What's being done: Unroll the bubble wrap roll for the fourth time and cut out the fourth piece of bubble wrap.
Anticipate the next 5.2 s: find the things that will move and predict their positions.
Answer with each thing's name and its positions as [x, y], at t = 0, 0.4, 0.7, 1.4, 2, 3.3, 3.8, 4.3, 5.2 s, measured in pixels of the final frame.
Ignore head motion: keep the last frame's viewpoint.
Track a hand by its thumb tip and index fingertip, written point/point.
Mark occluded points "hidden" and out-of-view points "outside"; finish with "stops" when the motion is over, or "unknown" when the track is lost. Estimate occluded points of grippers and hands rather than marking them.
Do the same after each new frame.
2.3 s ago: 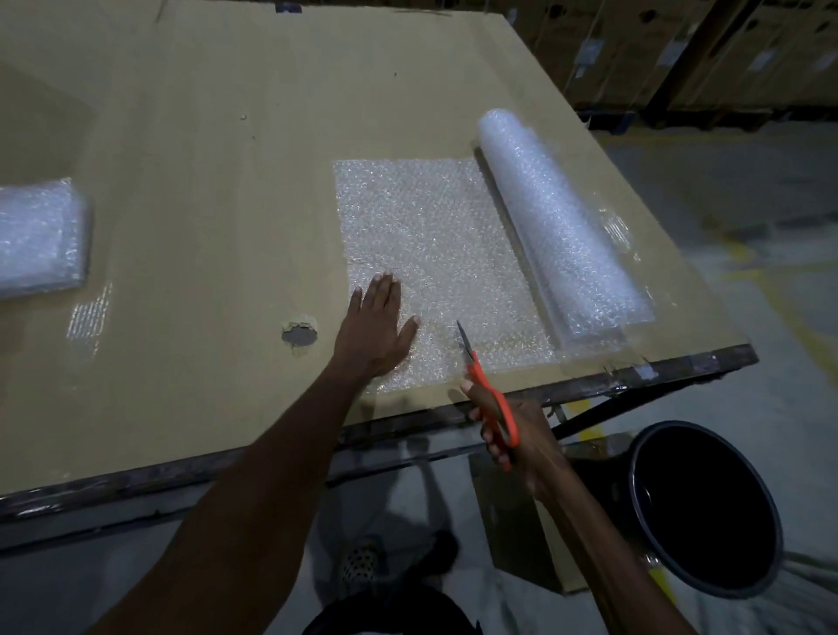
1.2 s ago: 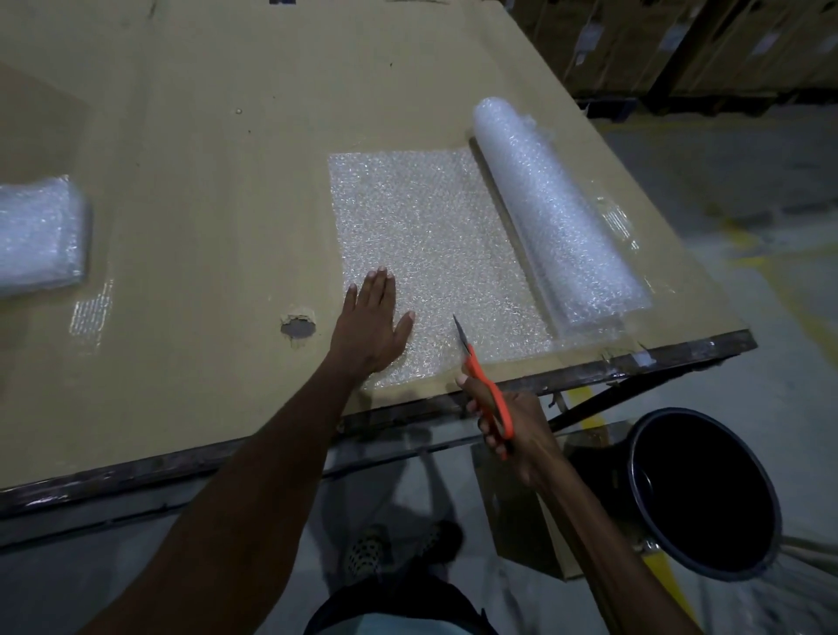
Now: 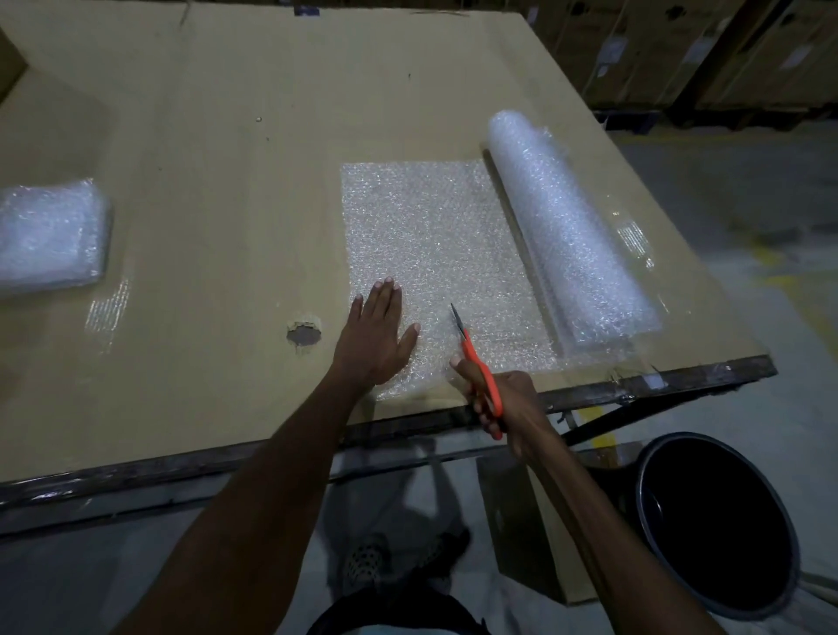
orange-handled scissors: [477, 361] [476, 352] [479, 356] [469, 350] [467, 346] [455, 307] [450, 306] [450, 303] [444, 294]
left hand: [413, 326]/[393, 289] [415, 326]/[394, 288] [416, 326]/[394, 288] [419, 293]/[397, 256] [417, 294]/[396, 256] [416, 299]/[394, 261] [409, 269]/[389, 240] [406, 270]/[388, 235] [402, 270]/[381, 236]
right hand: [452, 361]/[463, 392] [451, 347]/[460, 380] [453, 354]/[464, 385] [448, 354]/[458, 391] [444, 351]/[461, 381] [431, 306]/[441, 334] [429, 307]/[440, 338] [431, 306]/[440, 335] [425, 295]/[437, 323]

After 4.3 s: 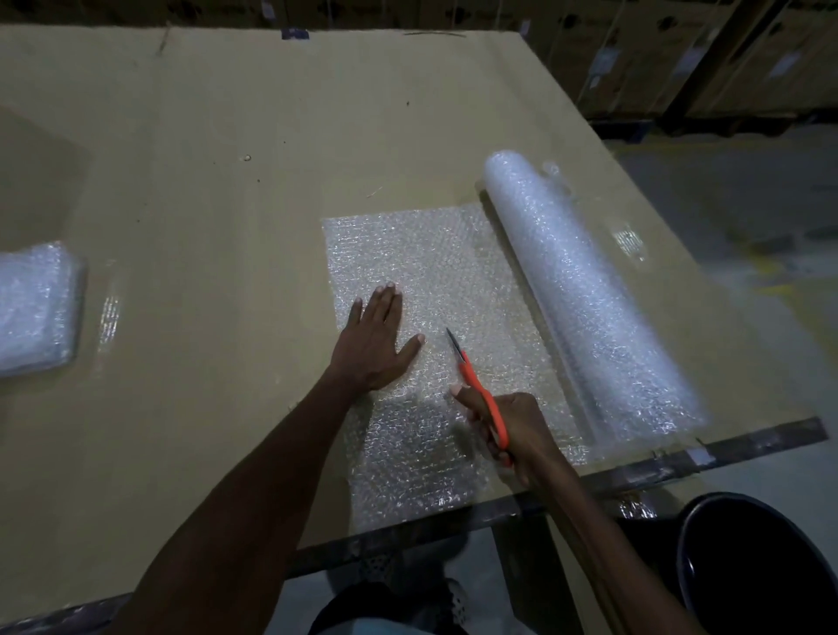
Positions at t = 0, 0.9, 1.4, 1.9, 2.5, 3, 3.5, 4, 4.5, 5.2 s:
orange-handled scissors: [475, 384] [467, 371] [462, 368] [454, 354] [445, 333] [437, 314] [430, 303] [427, 296] [429, 284] [419, 271]
left hand: [419, 335]/[396, 292] [416, 335]/[389, 293] [414, 339]/[389, 293] [412, 340]/[387, 295] [406, 294]/[379, 257] [404, 304]/[377, 260] [403, 304]/[377, 259] [406, 306]/[376, 257] [400, 295]/[374, 253] [387, 270]/[364, 232]
right hand: [454, 389]/[465, 420] [446, 374]/[460, 404] [439, 372]/[451, 400] [433, 358]/[446, 388] [426, 338]/[441, 372] [418, 317]/[433, 351] [412, 309]/[427, 343] [406, 298]/[422, 332] [408, 284]/[421, 318] [399, 273]/[413, 306]

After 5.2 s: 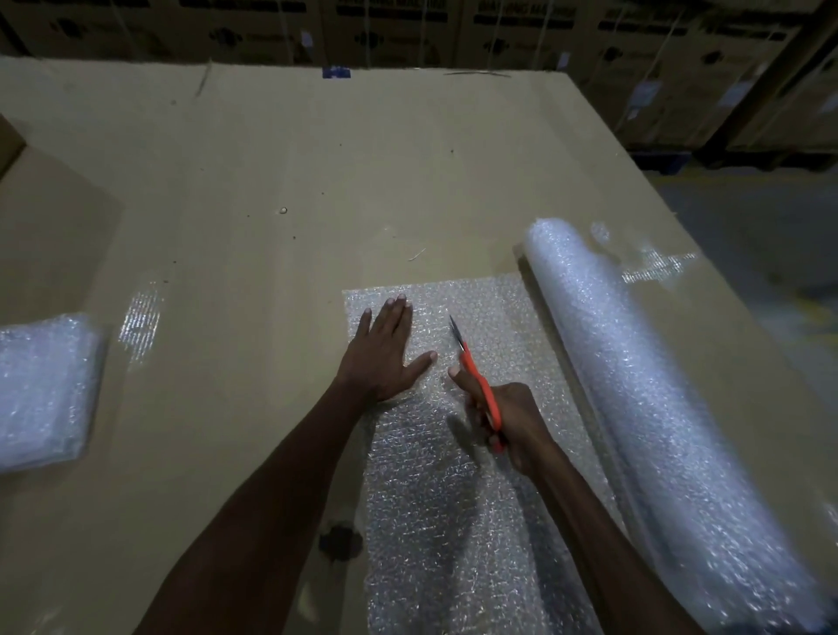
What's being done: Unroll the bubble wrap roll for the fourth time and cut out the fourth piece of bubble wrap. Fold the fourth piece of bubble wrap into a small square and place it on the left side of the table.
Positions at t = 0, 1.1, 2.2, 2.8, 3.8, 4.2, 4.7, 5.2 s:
orange-handled scissors: [475, 373] [462, 340] [454, 324] [484, 334] [488, 345] stops
cut piece of bubble wrap: [422, 448] [422, 448] [422, 448] [394, 438] [368, 387] [363, 383] [363, 408] [370, 438]
left hand: [431, 352]/[406, 304] [426, 355]/[404, 306] [420, 363]/[395, 312] [401, 363]/[379, 316] [366, 349]/[354, 312] [344, 442]/[338, 399] [348, 614]/[347, 551] [317, 613]/[358, 564]
right hand: [451, 372]/[464, 407] [437, 338]/[452, 372] [429, 325]/[445, 350] [487, 353]/[495, 370] [367, 398]/[387, 355] [369, 422]/[386, 371] [406, 609]/[399, 515] [471, 567]/[417, 550]

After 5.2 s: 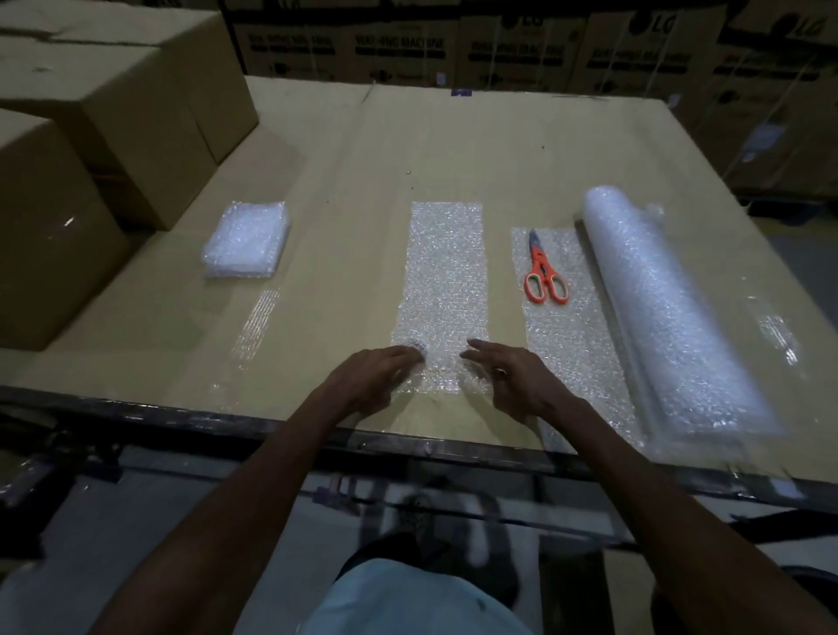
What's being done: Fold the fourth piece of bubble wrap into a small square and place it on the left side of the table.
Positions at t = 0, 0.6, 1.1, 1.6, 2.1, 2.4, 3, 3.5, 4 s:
cut piece of bubble wrap: [444, 293] [442, 282] [439, 253] [442, 251] [438, 249] [435, 251] [436, 245] [429, 264] [424, 255]
left hand: [392, 378]/[423, 357] [418, 336]/[414, 324] [407, 238]/[387, 216] [437, 234]/[429, 219] [434, 251]/[424, 232] [429, 252]/[423, 234] [434, 298]/[434, 286] [428, 276]/[422, 273] [401, 254]/[395, 233]
right hand: [499, 377]/[463, 354] [472, 325]/[471, 324] [476, 232]/[475, 230] [467, 217]/[466, 220] [439, 225]/[444, 215] [437, 243]/[446, 223] [461, 277]/[466, 268] [471, 286]/[474, 285] [448, 247]/[451, 241]

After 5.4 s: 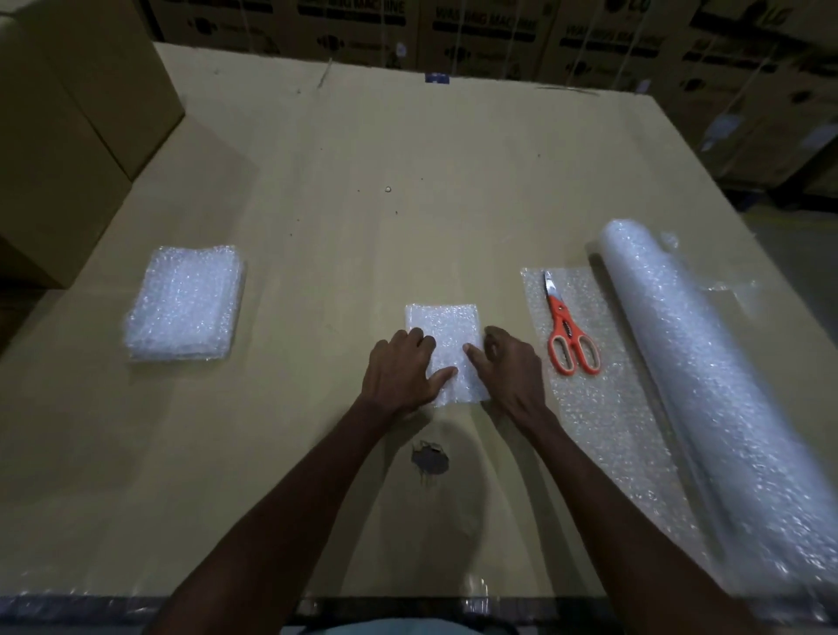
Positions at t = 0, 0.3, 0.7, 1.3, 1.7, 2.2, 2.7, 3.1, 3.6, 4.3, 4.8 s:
cut piece of bubble wrap: [446, 354] [438, 347] [398, 299] [188, 281] [163, 294] [168, 298] [172, 298] [171, 299] [171, 299] [190, 294] [220, 247]
stack of folded bubble wrap squares: [186, 302] [186, 302] [186, 302] [186, 302] [186, 302] [186, 302] [186, 302] [186, 302] [186, 302] [198, 301] [230, 255]
left hand: [449, 372]/[419, 364] [436, 347]/[404, 350] [375, 289]/[357, 298] [174, 281]/[172, 282] [156, 286]/[143, 270] [170, 295]/[171, 267] [177, 288]/[177, 259] [276, 300]/[284, 271] [166, 298]/[143, 284] [171, 298]/[170, 292] [213, 293]/[184, 232]
right hand: [470, 345]/[482, 353] [458, 339]/[451, 322] [418, 285]/[412, 268] [238, 287]/[252, 289] [211, 288]/[225, 294] [189, 300]/[218, 271] [193, 296]/[226, 266] [308, 300]/[337, 276] [232, 290]/[251, 325] [190, 303]/[207, 306] [219, 288]/[254, 232]

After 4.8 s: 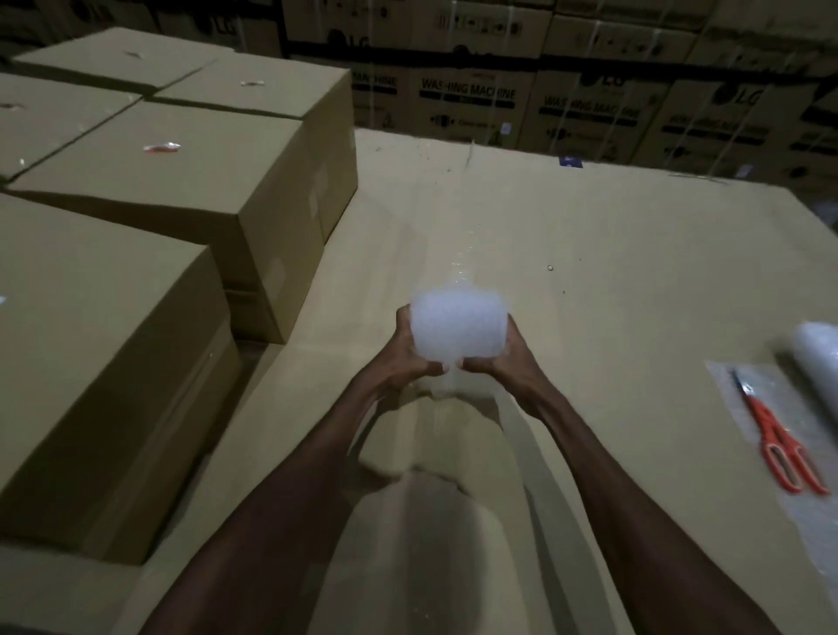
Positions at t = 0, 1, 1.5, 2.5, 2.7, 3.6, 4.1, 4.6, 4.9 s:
cut piece of bubble wrap: [458, 326] [460, 375] [454, 370] [431, 329] [439, 333] [458, 303] [442, 313] [439, 326] [435, 321]
stack of folded bubble wrap squares: [458, 333] [460, 379] [454, 374] [432, 335] [440, 339] [458, 311] [442, 317] [439, 330] [435, 325]
left hand: [445, 368]/[415, 307] [453, 372]/[417, 330] [446, 375]/[451, 342] [427, 317]/[417, 293] [432, 316]/[417, 292] [449, 321]/[430, 280] [443, 306]/[402, 281] [429, 326]/[428, 302] [426, 319]/[423, 296]
right hand: [458, 367]/[479, 312] [472, 373]/[506, 361] [456, 377]/[478, 345] [437, 324]/[460, 302] [451, 310]/[466, 313] [457, 326]/[479, 288] [451, 315]/[475, 299] [441, 333]/[456, 309] [438, 328]/[454, 302]

